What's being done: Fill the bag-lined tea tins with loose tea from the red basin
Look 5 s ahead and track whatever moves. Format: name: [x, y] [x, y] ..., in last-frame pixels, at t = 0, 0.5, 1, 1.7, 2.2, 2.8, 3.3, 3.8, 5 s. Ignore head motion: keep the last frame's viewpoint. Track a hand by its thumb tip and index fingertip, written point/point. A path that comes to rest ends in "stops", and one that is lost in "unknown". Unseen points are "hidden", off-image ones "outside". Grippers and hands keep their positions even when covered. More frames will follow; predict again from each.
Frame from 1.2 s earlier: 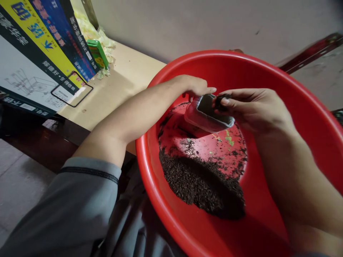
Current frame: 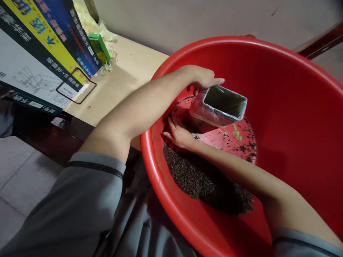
left hand: [227, 83]/[202, 92] [225, 84]/[203, 95] [226, 85]/[202, 94] [222, 87]/[204, 94] [222, 87]/[203, 93] [228, 86]/[201, 93] [228, 87]/[202, 97] [223, 87]/[202, 95] [216, 91]/[205, 94]
right hand: [162, 132]/[163, 120] [165, 121]/[163, 108] [168, 160]/[163, 161] [181, 139]/[179, 137] [223, 99]/[222, 95] [179, 176]/[174, 158] [175, 175]/[173, 170] [190, 148]/[188, 150] [232, 78]/[226, 86]

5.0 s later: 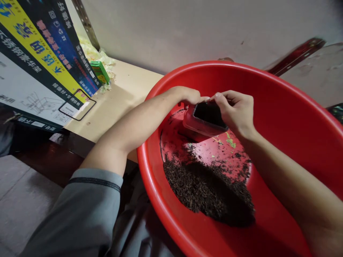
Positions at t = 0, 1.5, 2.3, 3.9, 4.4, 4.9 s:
left hand: [204, 105]/[196, 107] [208, 103]/[196, 107] [208, 107]/[198, 108] [212, 102]/[192, 108] unknown
right hand: [215, 95]/[211, 102] [163, 153]/[169, 161] [228, 82]/[223, 96] [192, 140]/[188, 137] [161, 164]/[161, 163] [159, 170]/[173, 180]

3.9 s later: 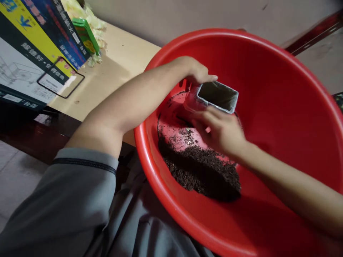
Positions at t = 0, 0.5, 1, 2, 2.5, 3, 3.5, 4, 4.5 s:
bag-lined rectangular tea tin: [213, 100] [210, 102] [208, 104] [206, 103] [203, 105] [210, 98] [210, 101] stops
right hand: [193, 121]/[188, 119] [158, 147]/[157, 146] [156, 153]/[169, 163] [256, 45]/[241, 74] [208, 89]/[202, 90] [204, 121]/[201, 113] [176, 148]/[176, 154] [162, 156]/[162, 156] [171, 135]/[172, 139]

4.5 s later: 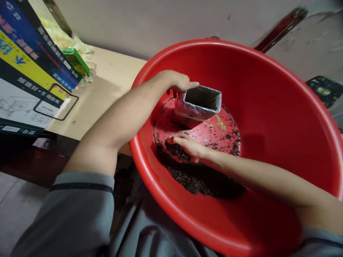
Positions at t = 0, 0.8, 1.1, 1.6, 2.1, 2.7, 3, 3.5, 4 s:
bag-lined rectangular tea tin: [198, 105] [193, 109] [193, 109] [199, 105] [199, 108] [198, 107] [192, 109] [194, 108] [199, 105]
left hand: [200, 87]/[182, 92] [198, 94]/[182, 96] [195, 95]/[184, 95] [198, 92]/[182, 97] [197, 93]/[181, 97] [197, 93]/[181, 99] [196, 94]/[186, 100] [199, 96]/[187, 101] [196, 93]/[182, 98]
right hand: [166, 141]/[168, 146] [210, 83]/[208, 82] [204, 90]/[198, 88] [177, 147]/[177, 146] [157, 156]/[158, 157] [160, 135]/[172, 144] [218, 63]/[223, 87] [214, 67]/[213, 91] [180, 133]/[171, 131]

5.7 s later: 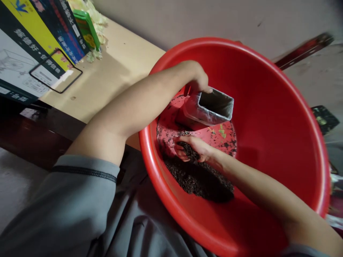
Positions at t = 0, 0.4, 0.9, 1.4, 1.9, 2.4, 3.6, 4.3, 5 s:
bag-lined rectangular tea tin: [209, 109] [207, 108] [204, 108] [202, 109] [193, 114] [191, 122] [193, 122] [195, 126] [182, 120]
right hand: [170, 135]/[183, 147] [236, 67]/[244, 91] [257, 50]/[237, 81] [221, 74]/[216, 87] [203, 107]/[197, 106] [206, 114]/[200, 115] [192, 129]/[183, 120] [207, 114]/[203, 114] [222, 134]/[231, 142]

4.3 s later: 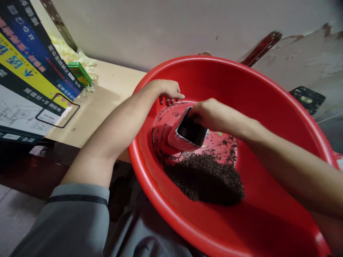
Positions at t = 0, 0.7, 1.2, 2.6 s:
bag-lined rectangular tea tin: [188, 132] [176, 129] [179, 134] [184, 127]
left hand: [183, 101]/[179, 103] [177, 115]/[182, 113] [187, 124]/[192, 121] [181, 100]/[169, 102]
right hand: [192, 120]/[189, 121] [213, 136]/[225, 141] [215, 140]/[223, 140] [173, 185]/[174, 185]

